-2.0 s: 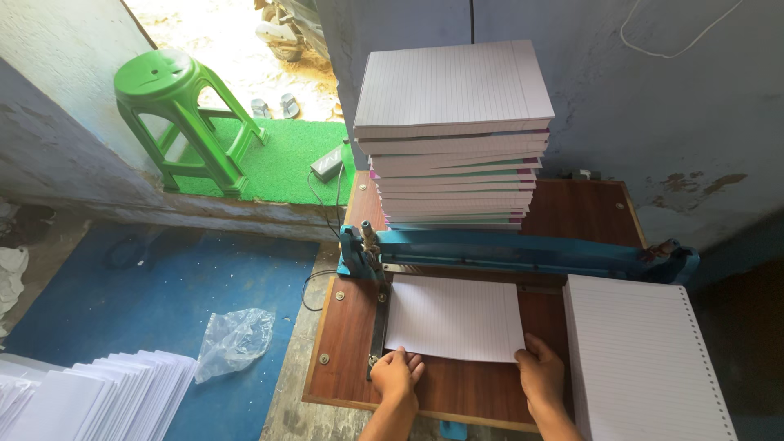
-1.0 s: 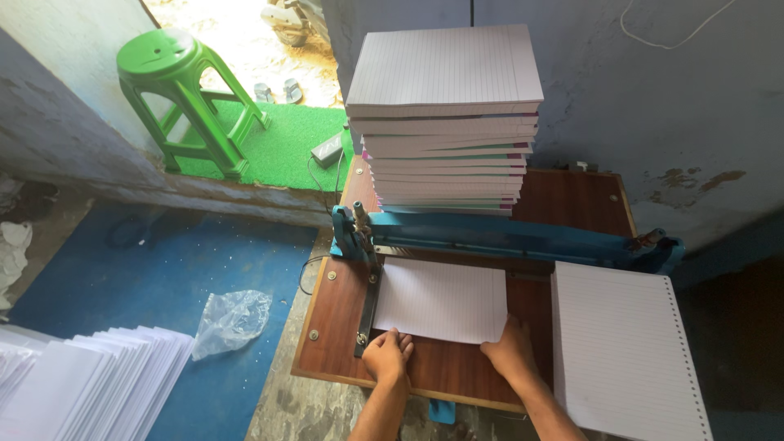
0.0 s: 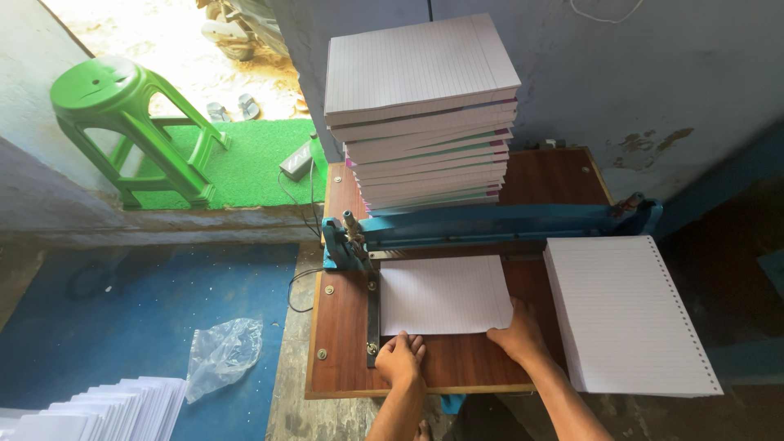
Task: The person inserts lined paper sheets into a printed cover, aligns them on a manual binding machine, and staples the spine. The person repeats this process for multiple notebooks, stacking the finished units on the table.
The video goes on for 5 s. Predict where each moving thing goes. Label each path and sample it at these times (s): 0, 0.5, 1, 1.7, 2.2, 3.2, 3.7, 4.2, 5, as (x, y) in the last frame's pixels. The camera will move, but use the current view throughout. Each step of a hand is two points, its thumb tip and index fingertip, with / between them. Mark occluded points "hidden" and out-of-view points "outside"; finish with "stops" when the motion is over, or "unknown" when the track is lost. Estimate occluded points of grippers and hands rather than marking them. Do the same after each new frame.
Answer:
bunch of white lined sheets: (443, 295) (442, 294) (441, 295) (449, 301) (463, 306) (533, 233) (555, 241) (635, 295) (647, 304)
left hand: (400, 332)/(406, 334) (399, 333)/(405, 334) (398, 334)/(404, 335) (405, 343)/(410, 347) (474, 367)/(460, 331) (487, 252)/(490, 243) (501, 233)/(504, 230) (587, 274)/(583, 278) (611, 287)/(594, 288)
right hand: (489, 332)/(509, 300) (488, 332)/(505, 299) (488, 332)/(502, 298) (508, 324)/(518, 313) (516, 329)/(510, 320) (542, 269)/(535, 238) (603, 270)/(593, 262) (679, 316)/(682, 308) (686, 331)/(695, 317)

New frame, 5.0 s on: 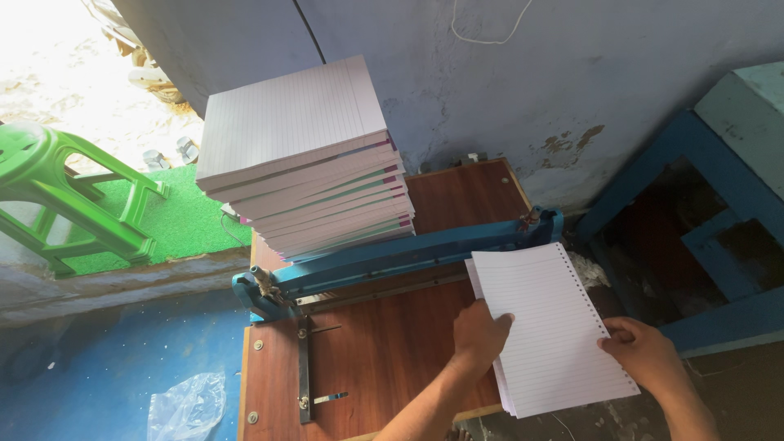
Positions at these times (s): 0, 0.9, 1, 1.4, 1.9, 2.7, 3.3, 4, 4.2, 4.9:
left hand: (510, 317)/(499, 318) (527, 300)/(478, 293) (527, 297)/(485, 292) (515, 298)/(491, 299) (485, 304)/(462, 310) (323, 171)/(316, 175) (327, 156)/(315, 136) (340, 147)/(312, 128) (337, 139)/(312, 109) (290, 126)/(289, 115)
right hand: (599, 345)/(609, 327) (576, 262)/(576, 273) (573, 262)/(575, 270) (577, 277)/(574, 263) (580, 264)/(586, 274) (418, 151)/(414, 127) (386, 134)/(383, 126) (371, 103)/(366, 96) (366, 95)/(364, 85) (349, 96)/(347, 85)

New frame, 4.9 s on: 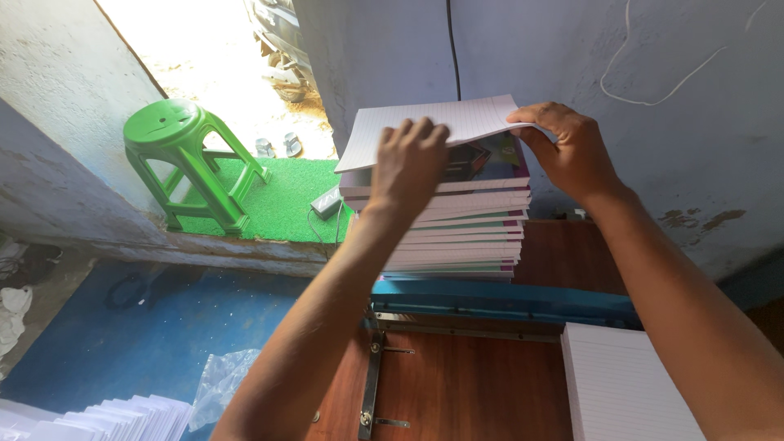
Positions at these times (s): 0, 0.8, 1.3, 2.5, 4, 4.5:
lined sheets with light blue back cover: (434, 124) (448, 82) (474, 100) (466, 361) (464, 361) (462, 352)
left hand: (439, 146)/(441, 136) (367, 81)/(364, 73) (366, 59)/(351, 33) (404, 354)/(403, 347) (397, 358)/(402, 353) (390, 366)/(395, 359)
right hand: (513, 130)/(511, 119) (533, 73)/(535, 62) (604, 51)/(604, 59) (539, 360)/(532, 351) (577, 360)/(546, 359) (546, 375)/(544, 360)

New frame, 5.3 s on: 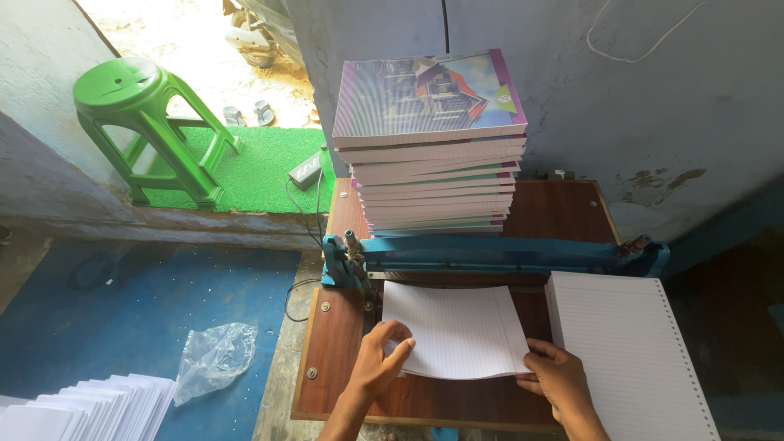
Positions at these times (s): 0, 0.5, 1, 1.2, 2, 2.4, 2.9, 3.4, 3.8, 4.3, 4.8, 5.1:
lined sheets with light blue back cover: (454, 331) (453, 329) (451, 329) (452, 333) (451, 328) (449, 325) (445, 319) stops
left hand: (409, 341)/(407, 340) (409, 346)/(406, 344) (414, 351)/(407, 352) (416, 349)/(409, 350) (413, 338)/(409, 340) (418, 330)/(411, 330) (447, 362)/(450, 373) (402, 353)/(413, 358) (402, 355)/(414, 359) stops
right hand: (527, 357)/(528, 347) (526, 359)/(527, 346) (521, 362)/(525, 345) (520, 362)/(524, 350) (520, 358)/(522, 346) (518, 351)/(520, 342) (515, 346)/(512, 337) (512, 347)/(512, 336) (507, 347)/(512, 336) (499, 366)/(515, 331) (493, 365)/(518, 331) (490, 366)/(513, 331)

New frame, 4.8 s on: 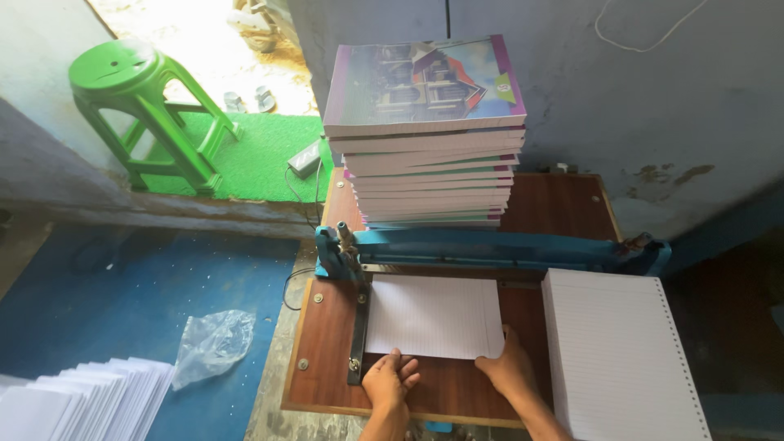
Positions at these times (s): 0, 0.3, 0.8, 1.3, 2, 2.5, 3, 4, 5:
lined sheets with light blue back cover: (435, 316) (431, 317) (429, 318) (430, 317) (430, 316) (434, 315) (444, 334) (492, 295) (585, 337)
left hand: (396, 350)/(403, 352) (392, 353)/(399, 356) (389, 353)/(396, 355) (389, 353)/(396, 355) (389, 351)/(397, 354) (393, 351)/(399, 354) (439, 401)/(428, 378) (450, 322)/(459, 297) (540, 319)/(540, 318)
right hand: (479, 362)/(507, 328) (476, 363)/(502, 328) (472, 363)/(500, 328) (473, 364)/(499, 329) (473, 362)/(495, 328) (492, 342)/(489, 343) (506, 367)/(506, 377) (534, 306)/(522, 300) (643, 359)/(635, 354)

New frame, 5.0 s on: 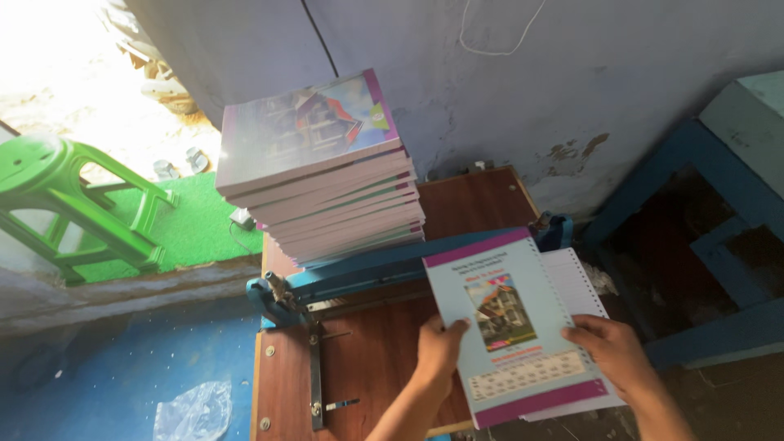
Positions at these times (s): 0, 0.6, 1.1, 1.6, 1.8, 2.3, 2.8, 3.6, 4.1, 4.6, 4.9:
lined sheets with light blue back cover: (510, 325) (560, 331) (561, 332) (558, 332) (561, 332) (556, 331) stops
left hand: (464, 319)/(467, 317) (507, 326)/(501, 315) (507, 326)/(491, 308) (538, 332)/(502, 315) (550, 341)/(486, 319) (512, 321)/(461, 304) (414, 257)/(408, 247) (324, 162)/(318, 147) (325, 164)/(320, 155) (325, 159)/(319, 156) (316, 152)/(313, 150)
right hand: (566, 331)/(562, 328) (614, 342)/(620, 338) (611, 344)/(626, 328) (603, 307)/(596, 321) (589, 313)/(592, 330) (594, 310)/(602, 331) (536, 232)/(549, 211) (354, 160)/(351, 142) (357, 153)/(353, 147) (351, 146)/(351, 142) (341, 131)/(345, 125)

